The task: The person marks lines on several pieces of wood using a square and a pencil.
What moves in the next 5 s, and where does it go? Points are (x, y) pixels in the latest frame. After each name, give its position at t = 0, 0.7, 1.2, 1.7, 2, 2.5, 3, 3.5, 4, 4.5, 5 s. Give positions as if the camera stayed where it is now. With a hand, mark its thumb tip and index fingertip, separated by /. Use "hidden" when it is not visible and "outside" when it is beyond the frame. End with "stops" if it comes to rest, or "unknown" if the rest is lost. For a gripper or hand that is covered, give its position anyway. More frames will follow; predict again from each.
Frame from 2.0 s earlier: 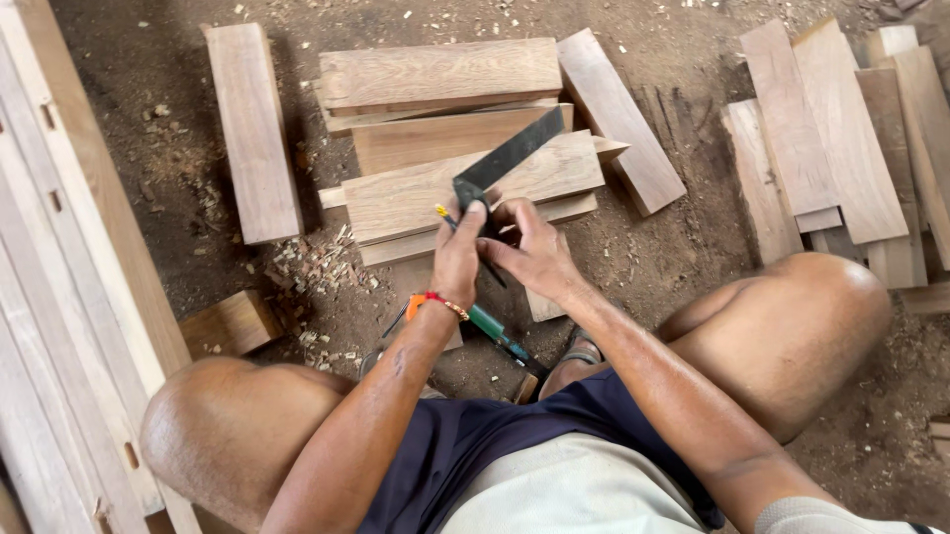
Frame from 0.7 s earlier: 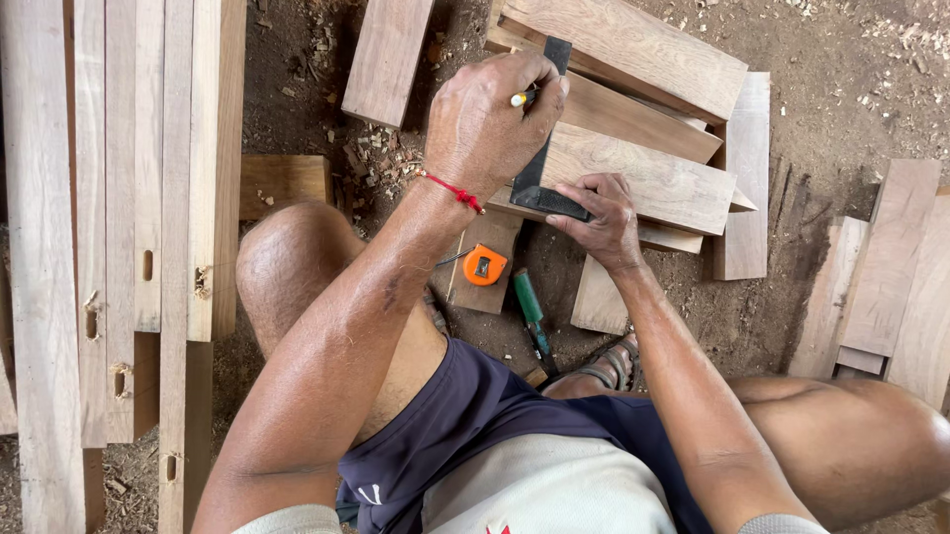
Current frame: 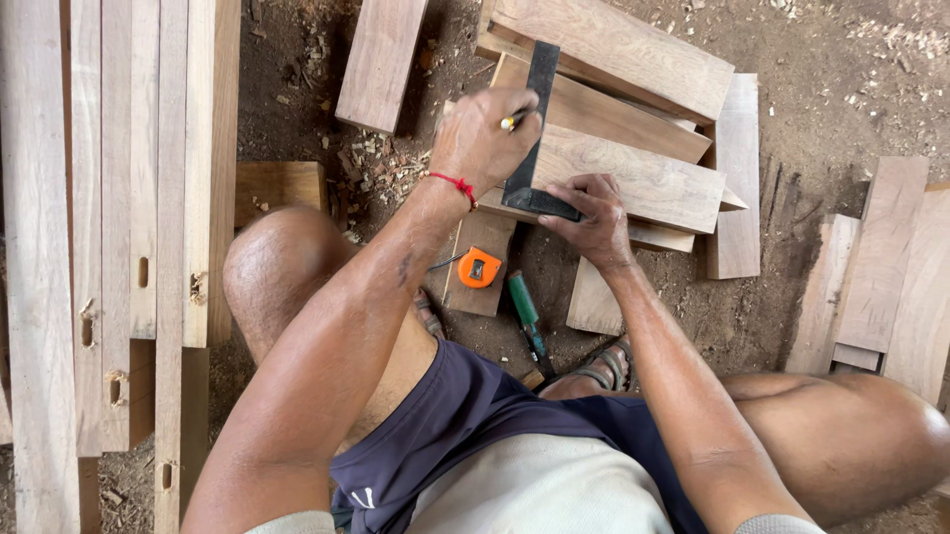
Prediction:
black metal try square: (528, 154) (528, 147) (542, 138) (493, 25) (469, 2) outside (508, 33) (572, 126) (537, 157) stops
pencil with yellow end: (517, 119) (497, 147) (478, 134) outside outside outside (500, 12) (559, 127) (505, 71) (507, 67) (505, 124)
short pale wooden plank: (601, 174) (601, 174) (601, 174) (587, 170) (573, 129) (628, 146) (585, 174) (604, 178) stops
left hand: (536, 119)/(531, 108) (512, 151)/(515, 130) (500, 141)/(497, 156) (490, 3)/(492, 36) outside outside/(470, 5) (517, 39)/(511, 62) (558, 143)/(547, 157) (495, 9)/(519, 71) (496, 15)/(525, 73) (522, 122)/(523, 115)
right hand: (544, 226)/(550, 191) (550, 221)/(554, 189) (550, 203)/(559, 180) (554, 219)/(573, 123) (563, 186)/(608, 104) (667, 155)/(669, 149) (620, 199)/(606, 221) (557, 218)/(571, 185) (558, 234)/(566, 201) (555, 237)/(562, 203) (558, 230)/(566, 196)

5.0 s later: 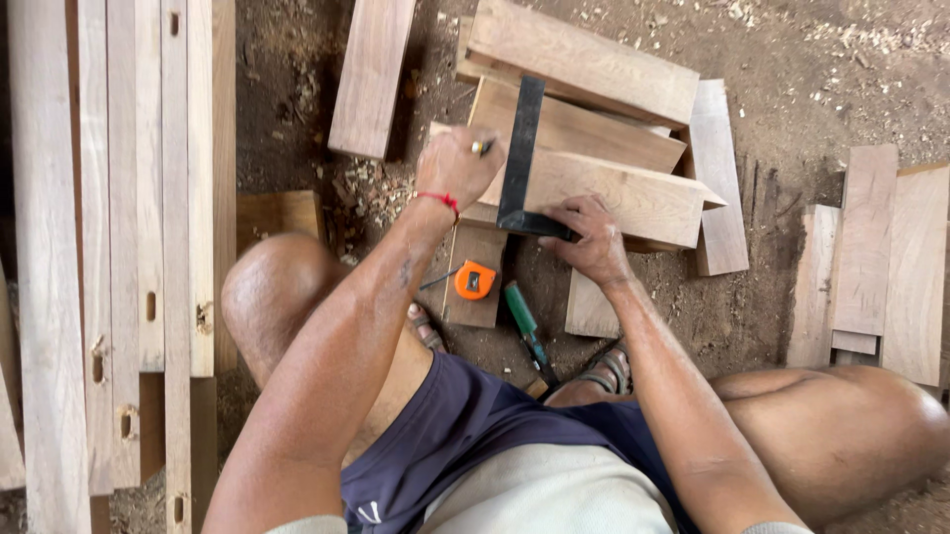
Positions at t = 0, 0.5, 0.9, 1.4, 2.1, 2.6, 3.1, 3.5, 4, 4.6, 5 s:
black metal try square: (518, 171) (519, 168) (517, 170) (555, 174) (605, 190) (634, 194) (635, 189) stops
pencil with yellow end: (482, 147) (489, 163) (481, 186) (518, 201) (933, 278) (774, 282) (712, 289) (699, 285) (688, 284) (681, 217) (711, 312)
left hand: (498, 145)/(499, 138) (504, 167)/(502, 143) (493, 190)/(500, 178) (549, 191)/(557, 201) (572, 254)/(610, 217) (572, 263)/(628, 238) (575, 264)/(631, 238) (574, 262)/(629, 237) stops
right hand: (543, 244)/(548, 211) (543, 243)/(546, 212) (544, 243)/(547, 211) (567, 210)/(561, 194) (907, 257)/(881, 276) (749, 248)/(729, 245) (689, 265)/(687, 267) (686, 265)/(682, 261) (674, 264)/(670, 261) (667, 203)/(669, 195) (688, 297)/(683, 289)

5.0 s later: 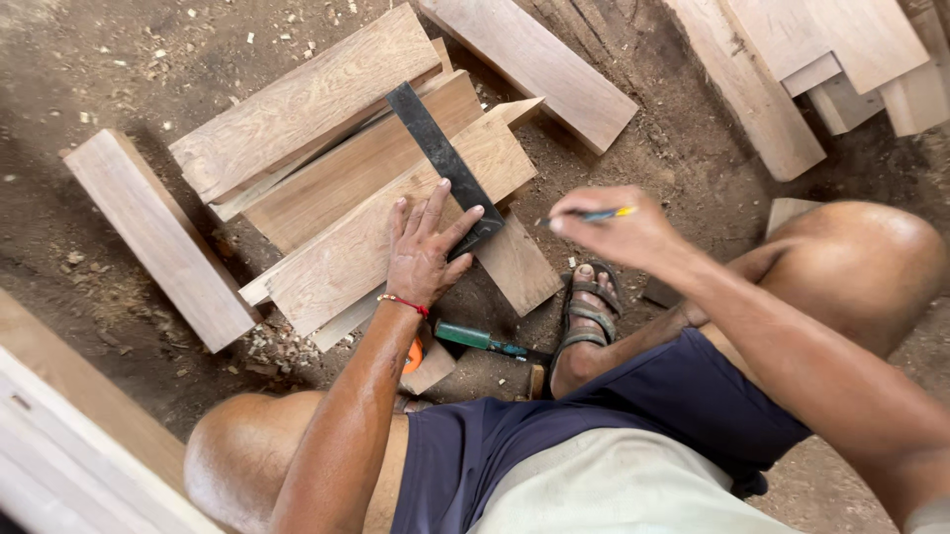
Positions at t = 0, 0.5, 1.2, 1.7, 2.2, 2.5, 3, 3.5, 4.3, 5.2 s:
black metal try square: (451, 166) (480, 148) (490, 141) (493, 139) (496, 133) (491, 138) (353, 135) (189, 154) (129, 124) (165, 131)
pencil with yellow end: (594, 215) (608, 153) (594, 182) (582, 192) (589, 168) (618, 186) (482, 228) (408, 206) (218, 261) hidden
short pale wooden plank: (401, 225) (401, 225) (401, 225) (401, 225) (401, 225) (401, 225) (402, 244) (434, 230) (269, 252) (258, 208)
left hand: (469, 262)/(481, 209) (501, 243)/(514, 194) (511, 234)/(522, 183) (510, 232)/(522, 182) (511, 227)/(527, 176) (491, 214)/(499, 188) (434, 210)/(396, 180) (342, 228)/(302, 179) (315, 194)/(274, 136) (304, 189)/(316, 157)
right hand: (562, 225)/(555, 219) (583, 153)/(583, 140) (571, 181)/(569, 178) (555, 186)/(551, 175) (559, 172)/(549, 164) (586, 187)/(580, 180) (460, 241)/(436, 188) (458, 251)/(414, 215) (222, 315)/(208, 245) (452, 24)/(460, 7)

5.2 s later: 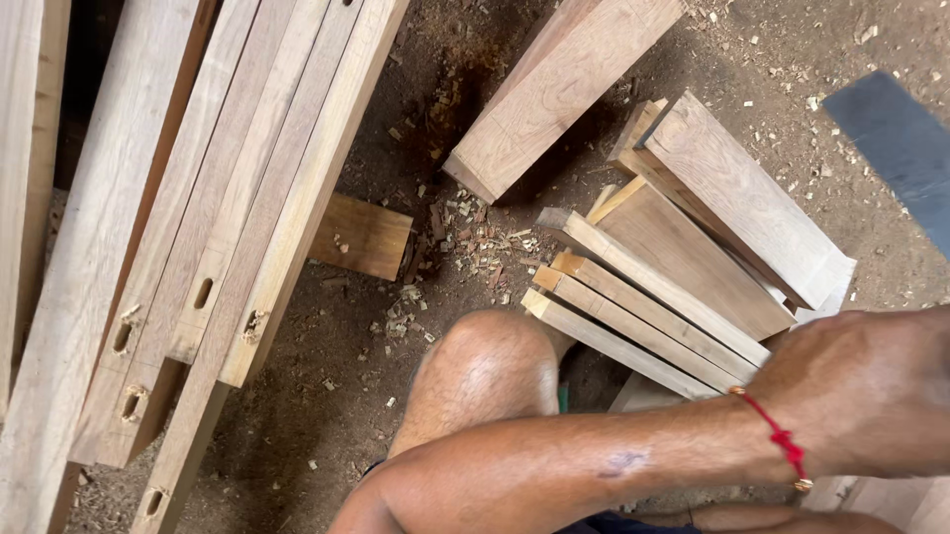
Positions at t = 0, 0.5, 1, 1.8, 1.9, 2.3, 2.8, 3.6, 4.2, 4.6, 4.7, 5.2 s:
black metal try square: (905, 156) (842, 216) (825, 145) (830, 99) (828, 98) (896, 96) (858, 67) (777, 122) (722, 159) (734, 155) (733, 153) (726, 149)
pencil with yellow end: hidden hidden hidden hidden (868, 528) (853, 244) (802, 219) (750, 308) (755, 305) (768, 292) (769, 287) (763, 266)
short grained wooden plank: (750, 200) (750, 200) (750, 200) (750, 200) (750, 200) (803, 206) (761, 192) (725, 306) (729, 308) (730, 279) (731, 276) (754, 276)
left hand: outside/(929, 362) (848, 289)/(825, 245) (845, 223)/(822, 206) (873, 152)/(842, 147) (871, 153)/(840, 144) (923, 162)/(884, 150) (924, 129)/(880, 134) (844, 135)/(806, 158) (799, 171)/(761, 178) (807, 170)/(767, 176) (802, 171)/(765, 174) (765, 164)/(738, 159)
right hand: (831, 288)/(846, 291) (780, 450)/(784, 457) (786, 511)/(783, 518) (795, 486)/(784, 494) (842, 480)/(833, 487) (795, 272)/(832, 245) (746, 250)/(785, 216) (696, 343)/(738, 300) (710, 352)/(736, 288) (754, 312)/(750, 285) (754, 307)/(750, 282) (754, 278)/(757, 255)

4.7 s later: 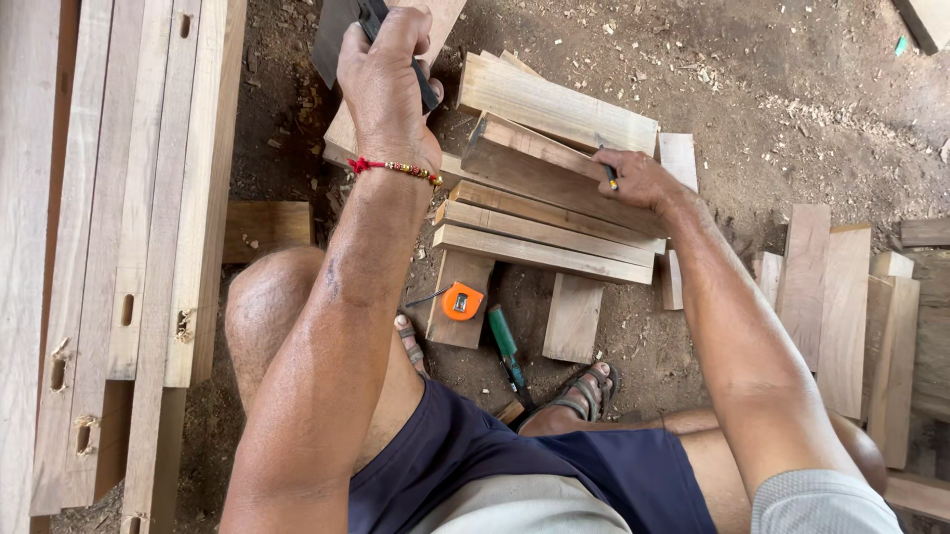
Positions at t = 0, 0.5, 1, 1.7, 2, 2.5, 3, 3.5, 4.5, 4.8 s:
black metal try square: (356, 27) (362, 29) (395, 55) (605, 156) (618, 211) (638, 226) stops
pencil with yellow end: (609, 169) (594, 152) (586, 156) (622, 270) (713, 346) (634, 339) (627, 334) (644, 336) (656, 298) (662, 256)
short grained wooden plank: (564, 171) (581, 163) (571, 168) (596, 205) (588, 216) stops
left hand: (421, 20)/(402, 36) (406, 30)/(389, 36) (428, 66)/(412, 64) (587, 216)/(581, 193) (590, 267)/(610, 239) (586, 278)/(628, 261) stops
right hand: (603, 191)/(595, 172) (590, 165)/(584, 145) (582, 172)/(582, 157) (618, 269)/(620, 247) (717, 323)/(696, 313) (629, 328)/(625, 319) (619, 325)/(617, 317) (639, 322)/(636, 319) (646, 287)/(656, 276) (650, 251)/(661, 241)

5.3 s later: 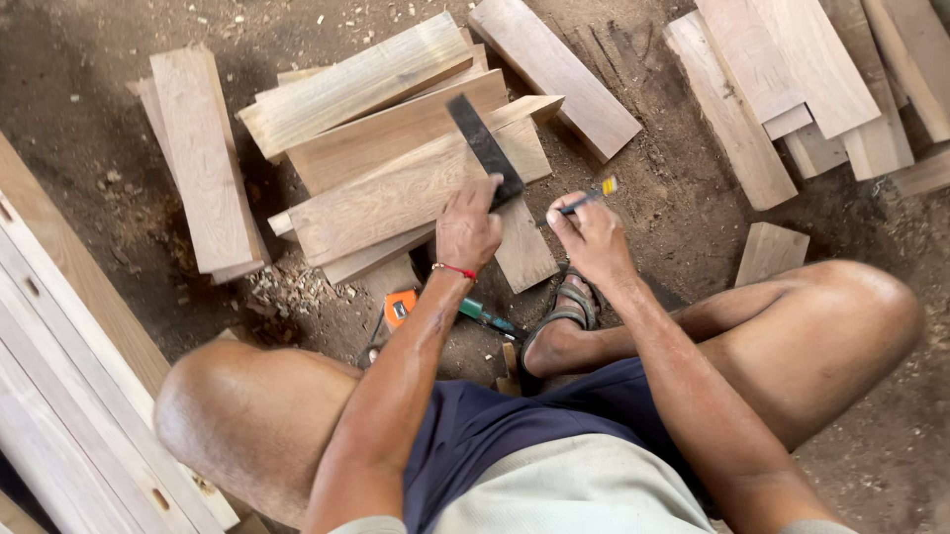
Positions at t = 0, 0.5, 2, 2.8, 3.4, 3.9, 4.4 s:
black metal try square: (488, 153) (438, 170) (382, 210) (383, 207) (386, 206) (283, 196) (165, 246)
pencil with yellow end: (585, 199) (430, 238) (269, 245) (348, 234) (359, 274) (268, 229) (162, 269)
short grained wooden plank: (419, 193) (419, 193) (419, 193) (419, 193) (419, 193) (419, 193) (436, 182)
left hand: (488, 211)/(497, 174) (431, 206)/(445, 201) (260, 237)/(278, 225) (355, 235)/(342, 212) (369, 269)/(377, 277) (284, 223)/(300, 233) (174, 249)/(187, 251)
right hand: (551, 216)/(555, 216) (455, 247)/(462, 227) (437, 258)/(430, 223) (447, 251)/(429, 224) (447, 252)/(433, 224) (373, 245)/(368, 188) (451, 236)/(416, 159)

